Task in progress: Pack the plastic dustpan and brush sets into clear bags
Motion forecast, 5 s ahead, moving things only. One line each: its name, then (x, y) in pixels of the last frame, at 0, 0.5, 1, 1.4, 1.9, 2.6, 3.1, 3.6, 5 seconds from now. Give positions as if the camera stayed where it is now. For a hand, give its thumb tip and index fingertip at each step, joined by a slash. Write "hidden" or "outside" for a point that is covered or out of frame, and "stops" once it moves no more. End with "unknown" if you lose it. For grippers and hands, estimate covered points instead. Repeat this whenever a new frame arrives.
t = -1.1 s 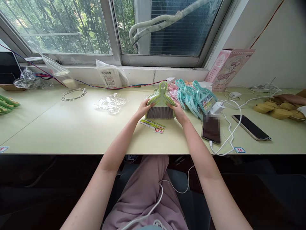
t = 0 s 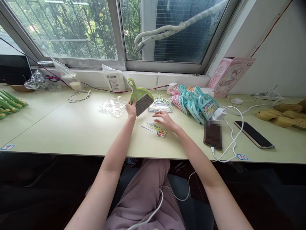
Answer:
green dustpan and brush set: (141, 99) (141, 98) (144, 98) (155, 98) (158, 102) stops
colorful printed label card: (154, 129) (160, 127) (158, 122) (175, 104) (165, 109) stops
left hand: (137, 97)/(136, 101) (137, 98)/(135, 99) (142, 99)/(139, 99) (151, 100)/(148, 100) (155, 103)/(152, 103) (157, 104)/(151, 103) (161, 112)/(152, 103) stops
right hand: (153, 120)/(153, 118) (156, 129)/(153, 119) (156, 120)/(156, 119) (175, 101)/(174, 107) (168, 106)/(169, 109) (165, 106)/(169, 112) (167, 106)/(170, 114) unknown

